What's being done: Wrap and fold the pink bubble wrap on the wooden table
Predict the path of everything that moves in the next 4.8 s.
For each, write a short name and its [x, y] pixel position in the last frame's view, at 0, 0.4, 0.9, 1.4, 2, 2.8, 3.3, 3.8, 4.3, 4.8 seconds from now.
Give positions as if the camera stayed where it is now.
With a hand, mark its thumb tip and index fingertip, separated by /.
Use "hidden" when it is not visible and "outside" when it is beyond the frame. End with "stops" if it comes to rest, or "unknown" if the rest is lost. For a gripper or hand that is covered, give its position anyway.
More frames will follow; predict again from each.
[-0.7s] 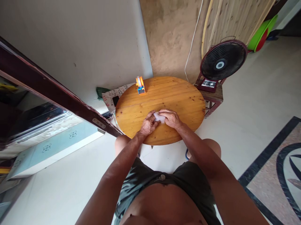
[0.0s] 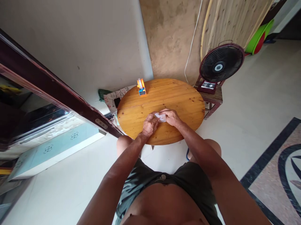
left hand: [159, 120]/[161, 119] [158, 121]/[160, 121] [158, 119]/[160, 115] [158, 110]/[159, 109] [159, 117]/[159, 109] stops
right hand: [162, 116]/[158, 116] [164, 118]/[157, 117] [164, 119]/[157, 117] [163, 111]/[157, 109] [163, 111]/[157, 108] [164, 112]/[158, 111] stops

